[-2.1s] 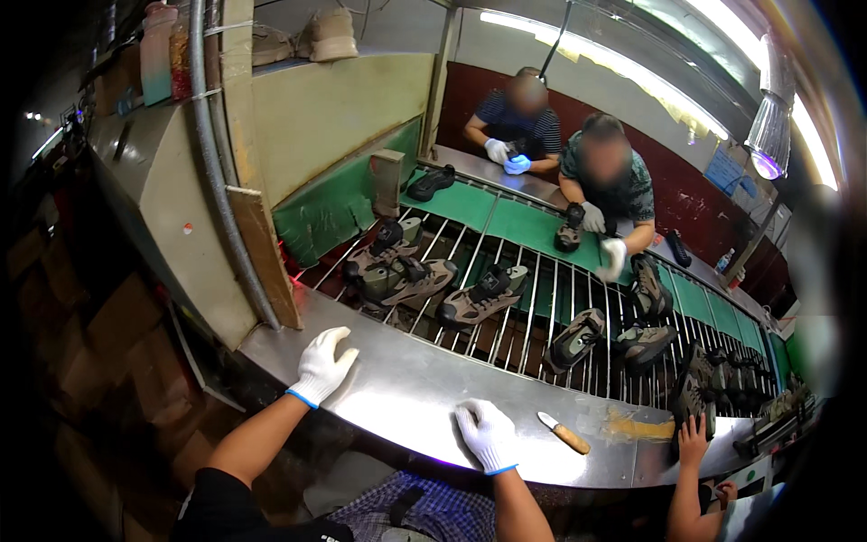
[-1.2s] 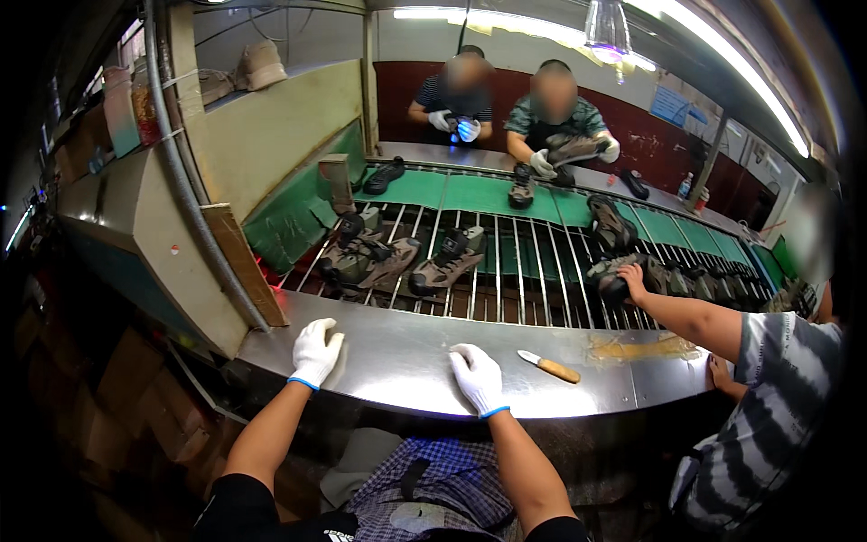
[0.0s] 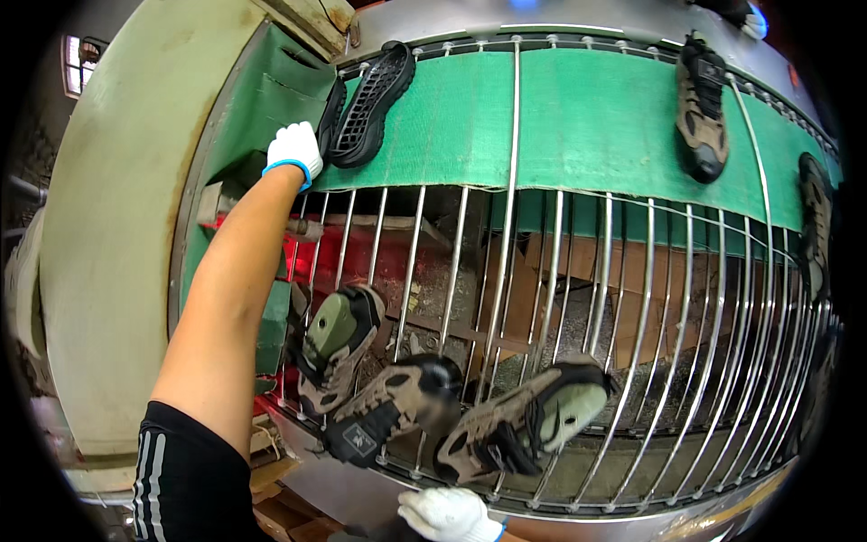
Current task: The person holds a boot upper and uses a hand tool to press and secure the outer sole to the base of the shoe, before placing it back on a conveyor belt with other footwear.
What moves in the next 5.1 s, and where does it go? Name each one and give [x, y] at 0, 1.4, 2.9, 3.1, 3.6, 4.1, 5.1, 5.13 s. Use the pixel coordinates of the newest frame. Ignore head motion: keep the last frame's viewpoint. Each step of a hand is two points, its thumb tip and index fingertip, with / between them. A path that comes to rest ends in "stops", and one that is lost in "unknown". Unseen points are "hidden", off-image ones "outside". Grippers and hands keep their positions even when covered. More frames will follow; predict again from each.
black rubber outsole: hidden hidden [443, 493] [446, 497] [442, 502] [441, 504] outside outside
black rubber outsole: hidden hidden [298, 467] [323, 492] stops
brown and black boot upper: [526, 423] [526, 423] [526, 423] [526, 423] [539, 412] [587, 455] outside outside
left hand: [311, 154]/[303, 136] [284, 114]/[265, 122] [332, 512]/[316, 520] [347, 533]/[324, 538] [420, 529]/[412, 523] [421, 529]/[409, 522] outside outside
right hand: [402, 514]/[405, 503] [466, 538]/[482, 494] [451, 521]/[479, 496] [476, 514]/[505, 489] [497, 391]/[512, 356] [564, 484]/[542, 455] outside outside

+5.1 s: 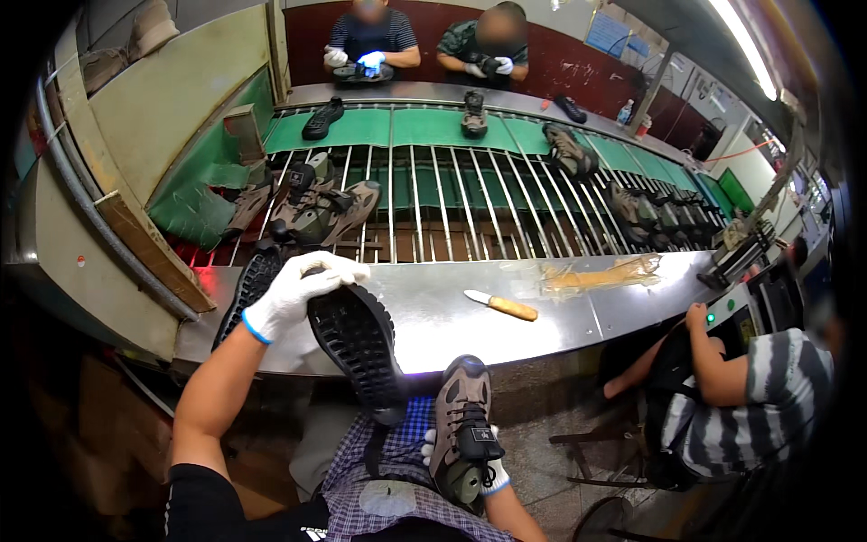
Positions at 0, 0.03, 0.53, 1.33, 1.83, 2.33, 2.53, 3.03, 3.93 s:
black rubber outsole: [358, 347] [358, 348] [403, 387] [392, 418] [391, 418] [390, 417] [385, 416] [374, 398] [395, 420]
brown and black boot upper: [463, 427] [465, 426] [468, 430] [437, 446] [437, 444] [437, 451] [431, 453] [411, 454] [431, 489]
left hand: [342, 283]/[350, 282] [344, 286]/[354, 287] [438, 346]/[440, 343] [431, 356]/[427, 366] [429, 361]/[425, 371] [429, 363]/[423, 373] [422, 369]/[421, 374] [374, 374]/[378, 370] [382, 438]/[375, 422]
right hand: [495, 416]/[438, 423] [497, 416]/[433, 428] [476, 423]/[417, 428] [463, 426]/[411, 441] [466, 423]/[408, 438] [462, 428]/[412, 438] [459, 430]/[413, 434] [435, 445]/[403, 442] [451, 477]/[420, 474]

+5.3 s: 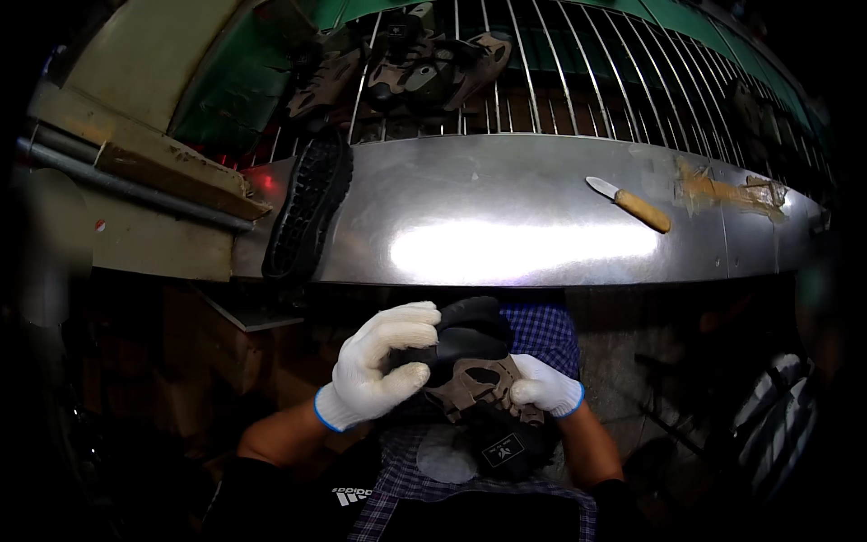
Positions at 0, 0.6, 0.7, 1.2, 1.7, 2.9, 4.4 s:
black rubber outsole: [440, 339] [504, 351] [516, 345] [523, 337] [543, 341] [565, 347] [517, 338]
brown and black boot upper: [488, 402] [558, 370] [570, 368] [567, 371] [570, 384] [582, 394] [475, 364]
left hand: [430, 374]/[433, 332] [502, 303]/[545, 281] [523, 295]/[563, 280] [543, 285]/[570, 271] [561, 291]/[591, 286] [545, 384]/[563, 299] [468, 315]/[491, 260]
right hand: [504, 396]/[470, 367] [595, 370]/[535, 349] [598, 368]/[534, 355] [599, 373]/[525, 369] [605, 382]/[529, 374] [594, 388]/[539, 376] [483, 262]/[472, 226]

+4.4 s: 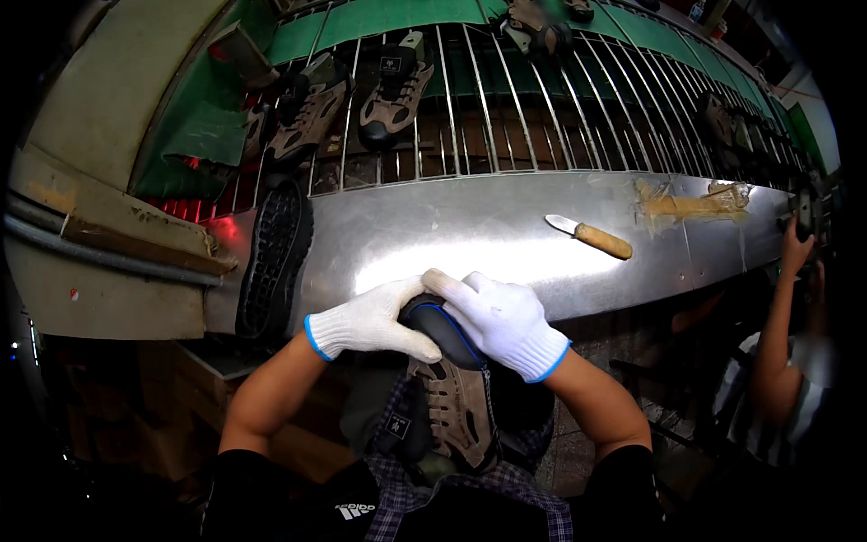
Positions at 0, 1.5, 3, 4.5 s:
black rubber outsole: [485, 373] [484, 373] [494, 369] [503, 418]
brown and black boot upper: [450, 400] [442, 404] [438, 394] [488, 361]
left hand: [437, 359]/[453, 300] [458, 280]/[454, 297] [362, 336]/[415, 315] [500, 445]/[475, 407]
right hand: [446, 306]/[433, 274] [484, 412]/[484, 355] [639, 431]/[551, 338] [492, 441]/[515, 392]

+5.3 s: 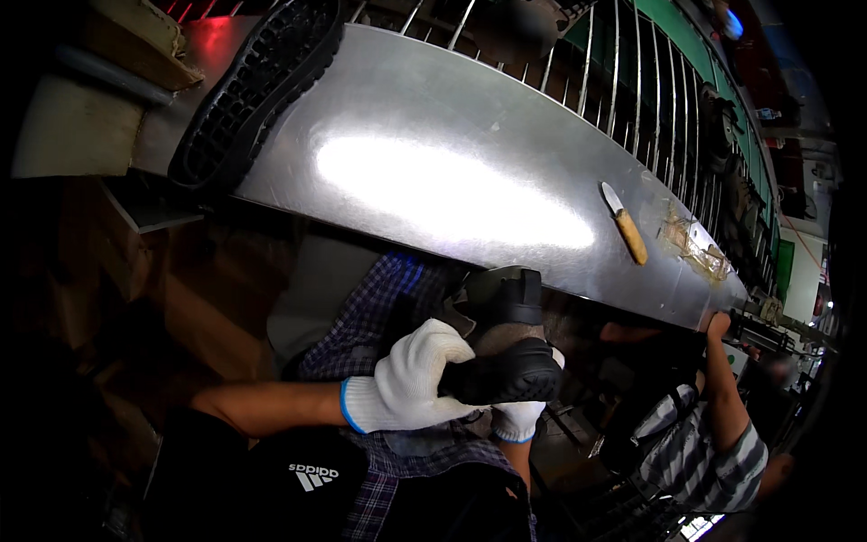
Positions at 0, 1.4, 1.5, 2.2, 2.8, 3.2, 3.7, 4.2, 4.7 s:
black rubber outsole: [504, 377] [424, 479] [443, 505] [741, 248] [673, 179] [648, 68] [610, 59] [612, 83] [520, 50]
brown and black boot upper: [504, 318] [436, 417] [452, 437] [697, 237] [650, 117] [584, 63] [544, 46] [551, 70] [431, 58]
wooden-handled knife: [625, 224] [625, 224] [625, 224] [625, 224] [625, 224] [625, 224] [625, 224] [625, 224] [610, 210]
left hand: [486, 400]/[469, 353] [474, 360]/[461, 377] [490, 399]/[482, 396] [706, 311]/[773, 244] [692, 149]/[692, 36] outside outside outside outside
right hand: [470, 391]/[523, 358] [434, 460]/[467, 368] [451, 479]/[491, 383] [755, 171]/[725, 127] [719, 70]/[694, 46] [661, 1]/outside [611, 20]/outside [620, 67]/[595, 55] [600, 209]/[611, 177]

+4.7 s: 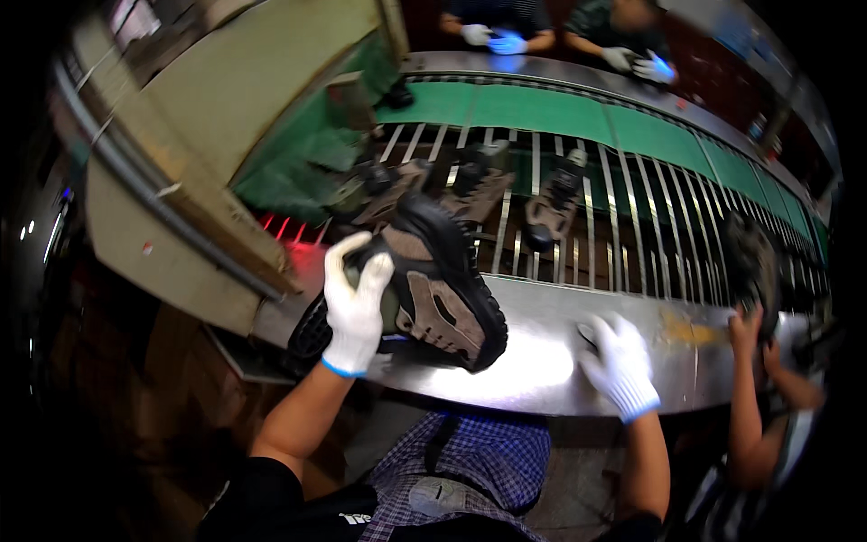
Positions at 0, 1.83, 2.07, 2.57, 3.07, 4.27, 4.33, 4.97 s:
black rubber outsole: [470, 278] [488, 295] [496, 244] [601, 323] [572, 359] [533, 373] [535, 376] [684, 226]
brown and black boot upper: [427, 295] [489, 336] [456, 294] [575, 366] [540, 390] [486, 392] [488, 388] [661, 216]
wooden-handled knife: [596, 344] [622, 341] stops
left hand: [385, 259]/[362, 236] [458, 392]/[422, 357] [423, 316]/[383, 267] [571, 434]/[591, 389] [535, 462]/[567, 443] [479, 463]/[500, 456] [476, 461]/[496, 455] [420, 344]/[416, 326]
right hand: [588, 347]/[592, 320] [549, 312]/[557, 262] [500, 334]/[519, 283] [647, 378]/[655, 336] [616, 428]/[628, 400] [522, 404]/[542, 371] [523, 425]/[545, 387] [678, 241]/[698, 234]

